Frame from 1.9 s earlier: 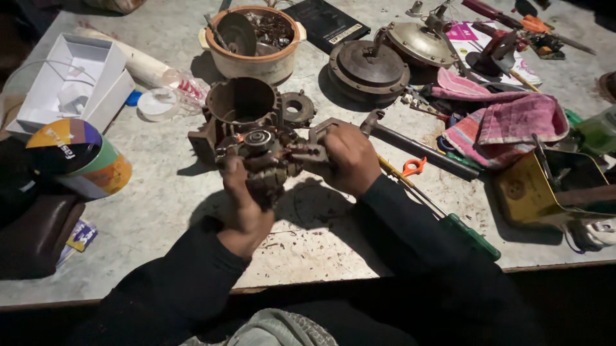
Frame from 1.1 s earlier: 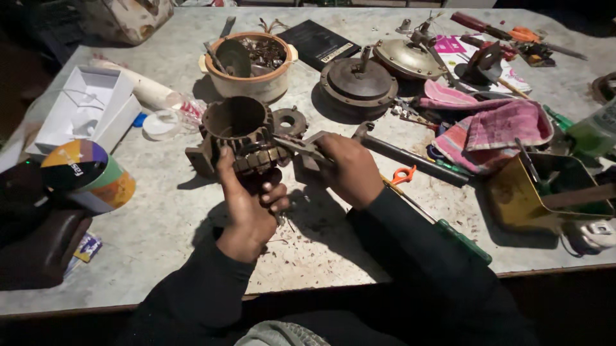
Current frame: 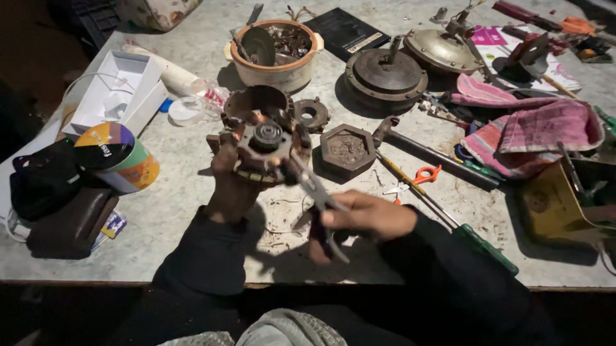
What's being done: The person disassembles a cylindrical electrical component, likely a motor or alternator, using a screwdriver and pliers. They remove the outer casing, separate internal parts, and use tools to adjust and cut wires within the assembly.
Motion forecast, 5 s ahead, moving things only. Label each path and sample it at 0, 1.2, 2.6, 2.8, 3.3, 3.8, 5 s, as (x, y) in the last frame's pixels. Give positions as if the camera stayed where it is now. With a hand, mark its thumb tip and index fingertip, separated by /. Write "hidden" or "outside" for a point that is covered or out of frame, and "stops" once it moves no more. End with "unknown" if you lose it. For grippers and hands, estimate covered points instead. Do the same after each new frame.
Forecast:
round motor stator with copper windings and shaft: (264, 151) (248, 142) (294, 169) (292, 172) (293, 172) (291, 173) (288, 158)
metal pliers: (321, 200) (344, 202) stops
left hand: (227, 146)/(260, 123) (205, 136)/(274, 134) (257, 155)/(298, 171) (255, 159)/(301, 167) (255, 157)/(302, 170) (250, 161)/(300, 164) (298, 180)/(301, 162)
right hand: (324, 220)/(305, 229) (324, 186)/(325, 161) (330, 206)/(315, 169) (330, 210)/(306, 179) (324, 193)/(310, 168) (325, 208)/(310, 179) (332, 170)/(322, 174)

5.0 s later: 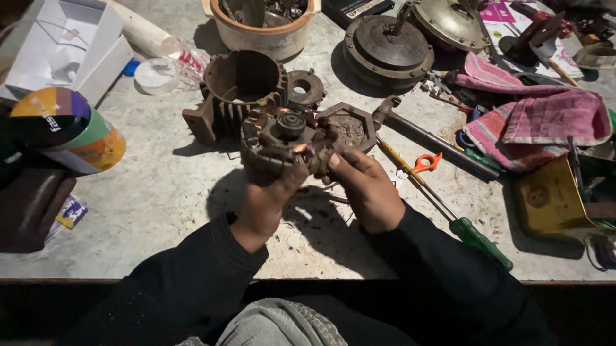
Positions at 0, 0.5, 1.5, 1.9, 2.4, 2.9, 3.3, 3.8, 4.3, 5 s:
round motor stator with copper windings and shaft: (287, 142) (293, 144) (321, 167) (323, 156) (328, 159) (339, 171) (339, 174) (336, 175) (335, 176) (320, 179)
left hand: (301, 170)/(301, 148) (242, 131)/(305, 141) (280, 144)/(332, 185) (305, 156)/(339, 204) (314, 167)/(302, 151) (340, 156)/(357, 149) (340, 164)/(349, 149) (338, 158)/(344, 150) (333, 152)/(343, 135) (333, 140)/(333, 127)
right hand: (335, 159)/(322, 162) (355, 161)/(361, 134) (344, 150)/(334, 143) (353, 136)/(343, 132) (356, 135)/(350, 131) (352, 142)/(345, 135) (351, 142)/(344, 133) (350, 143)/(343, 136) (366, 152)/(359, 129) (362, 166)/(353, 147)

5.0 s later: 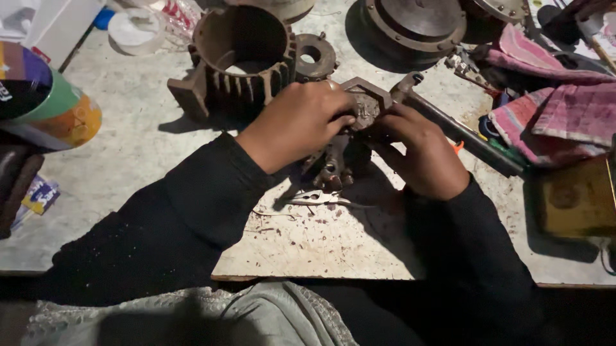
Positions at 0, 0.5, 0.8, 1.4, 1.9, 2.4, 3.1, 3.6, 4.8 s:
round motor stator with copper windings and shaft: (332, 161) (335, 159) (337, 157) (341, 163) (347, 164) (346, 167) (344, 164) (335, 164) (314, 187)
long screwdriver with green handle and yellow sleeve: (463, 204) (463, 204) (463, 204) (463, 204) (463, 204) (463, 204) (459, 202) (464, 237) (428, 290)
left hand: (351, 119)/(352, 104) (345, 114)/(345, 99) (349, 127)/(352, 107) (356, 128)/(349, 107) (356, 129)/(345, 114) (351, 123)/(343, 111) (367, 191)/(365, 139) (324, 147)/(342, 126) (329, 152)/(337, 158)
right hand: (379, 150)/(373, 128) (376, 146)/(374, 132) (382, 136)/(375, 120) (376, 169)/(376, 153) (375, 169)/(383, 153) (376, 162)/(387, 157) (469, 232)/(479, 210) (506, 312)/(502, 253) outside/(469, 322)

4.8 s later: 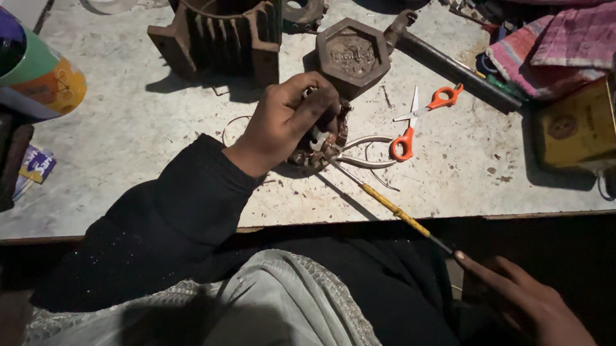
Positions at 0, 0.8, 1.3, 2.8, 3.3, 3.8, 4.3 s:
round motor stator with copper windings and shaft: (315, 141) (311, 134) (316, 136) (329, 145) (327, 141) (331, 137) (322, 125)
long screwdriver with green handle and yellow sleeve: (433, 239) (390, 228) (409, 234) (434, 247) (398, 231) (391, 228) (380, 226)
left hand: (328, 100)/(336, 109) (321, 89)/(321, 92) (332, 107)/(330, 103) (361, 126)/(346, 112) (341, 100)/(336, 110) (330, 90)/(335, 115) (286, 65)/(329, 79)
right hand: (493, 310)/(474, 264) (419, 276)/(408, 241) (453, 296)/(438, 255) (497, 331)/(463, 260) (424, 280)/(417, 246) (410, 277)/(408, 241) (391, 261)/(398, 233)

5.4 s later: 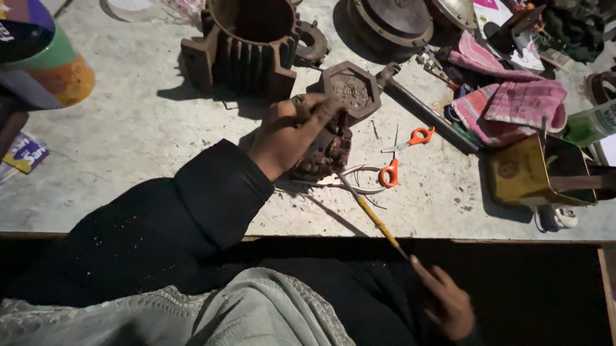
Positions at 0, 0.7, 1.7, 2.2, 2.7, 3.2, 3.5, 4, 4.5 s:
round motor stator with copper windings and shaft: (321, 146) (322, 155) (325, 153) (324, 152) (319, 149) (323, 145) (330, 154) (334, 157) (331, 160)
long screwdriver with green handle and yellow sleeve: (397, 246) (469, 175) (478, 203) stops
orange-handled scissors: (398, 152) (398, 152) (409, 144) (413, 139) (431, 155) (360, 231) (363, 229) (364, 217) (358, 214)
left hand: (335, 105)/(331, 101) (346, 120)/(333, 121) (346, 128)/(318, 131) (348, 128)/(315, 131) (340, 119)/(332, 118) (321, 103)/(336, 123) (335, 107)/(329, 137) (355, 136)/(352, 113) (350, 129)/(349, 118)
right hand: (427, 304)/(421, 269) (445, 201)/(450, 174) (423, 170)/(421, 135) (420, 155)/(413, 129) (433, 170)/(436, 139) (363, 256)/(354, 218) (365, 253)/(357, 216) (368, 246)/(359, 207) (359, 242)/(356, 213)

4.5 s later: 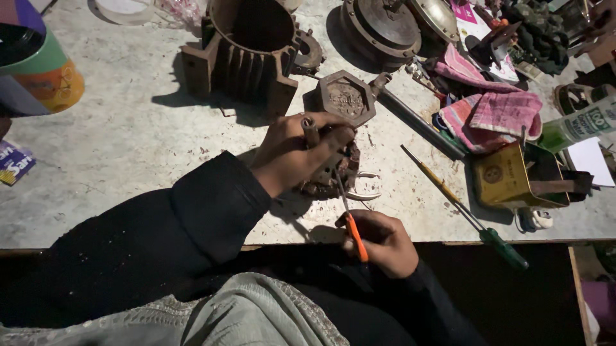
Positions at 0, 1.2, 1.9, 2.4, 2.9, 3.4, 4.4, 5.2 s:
round motor stator with copper windings and shaft: (327, 166) (312, 186) (313, 183) (311, 184) (310, 182) (317, 180) (311, 185) (313, 184)
orange-handled scissors: (350, 219) (375, 238) (368, 220) (356, 220) (357, 228) (361, 228) (349, 217) (371, 229)
left hand: (350, 136)/(345, 125) (338, 174)/(338, 157) (342, 177)/(334, 153) (337, 163)/(335, 160) (334, 143)/(338, 138) (345, 160)/(345, 133) (341, 177)/(339, 135) (345, 172)/(345, 133)
right hand: (349, 246)/(346, 217) (375, 267)/(363, 242) (377, 264)/(368, 223) (365, 250)/(359, 212) (364, 252)/(353, 226) (374, 256)/(364, 220) (356, 244)/(345, 222) (384, 260)/(374, 224)

